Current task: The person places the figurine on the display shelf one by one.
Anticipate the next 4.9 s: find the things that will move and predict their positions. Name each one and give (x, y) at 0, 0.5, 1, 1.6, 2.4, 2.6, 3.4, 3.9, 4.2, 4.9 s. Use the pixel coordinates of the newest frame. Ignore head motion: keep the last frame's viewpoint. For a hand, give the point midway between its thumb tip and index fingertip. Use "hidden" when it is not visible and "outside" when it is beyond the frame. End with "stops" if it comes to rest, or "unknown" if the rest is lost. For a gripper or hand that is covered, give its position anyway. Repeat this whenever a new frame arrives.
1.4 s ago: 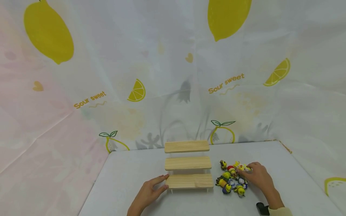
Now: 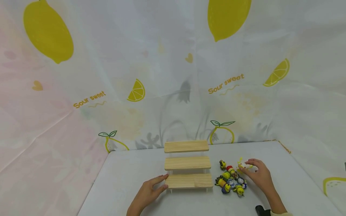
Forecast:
white and yellow Pikachu figurine: (243, 166) (238, 163) (222, 167) (204, 173) (185, 175) (181, 176) (173, 176) stops
right hand: (240, 167) (235, 163) (218, 168) (200, 174) (180, 177) (177, 178) (170, 178) (170, 177) (173, 175) (189, 173)

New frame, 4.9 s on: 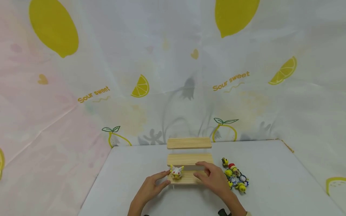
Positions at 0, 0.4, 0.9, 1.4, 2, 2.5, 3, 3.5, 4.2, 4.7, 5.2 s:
black and yellow minion figurine: (225, 162) (225, 162) (225, 162) (226, 162) (226, 161) (226, 161) (225, 159) (221, 159) (206, 164) (196, 169) (192, 173)
right hand: (192, 170) (205, 166) (214, 163) (219, 163) (222, 165) (223, 164) (222, 161) (219, 160) (203, 164) (192, 170) (188, 173)

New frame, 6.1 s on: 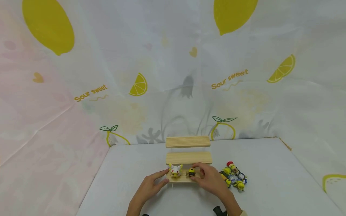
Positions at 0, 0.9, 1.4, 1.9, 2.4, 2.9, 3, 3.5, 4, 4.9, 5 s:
green and yellow minion figurine: hidden hidden (227, 171) (227, 170) (229, 168) (231, 167) (231, 167) (229, 167) (221, 168) (209, 171) (208, 171)
right hand: (188, 174) (211, 172) (219, 172) (223, 173) (224, 171) (228, 170) (228, 169) (226, 167) (219, 168) (205, 171) (204, 172)

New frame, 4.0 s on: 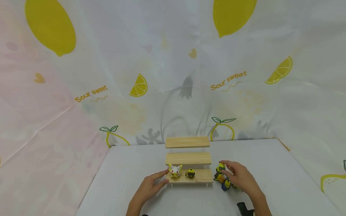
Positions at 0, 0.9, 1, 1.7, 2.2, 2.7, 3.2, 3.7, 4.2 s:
green and yellow minion figurine: (221, 168) (208, 171) (207, 172) stops
right hand: (218, 168) (204, 171) (203, 172) (201, 174) (201, 174) (208, 176) (215, 181) (222, 187) (223, 187)

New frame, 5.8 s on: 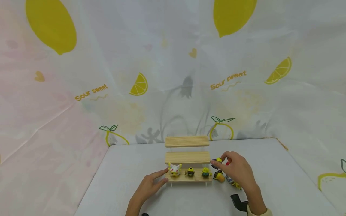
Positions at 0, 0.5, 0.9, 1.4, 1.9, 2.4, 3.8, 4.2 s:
purple-caped minion figurine: (217, 163) (200, 154) (189, 152) (179, 151) (173, 151) (172, 151) stops
right hand: (213, 163) (197, 155) (186, 153) (174, 152) (169, 153) (167, 154) (174, 154) (187, 154)

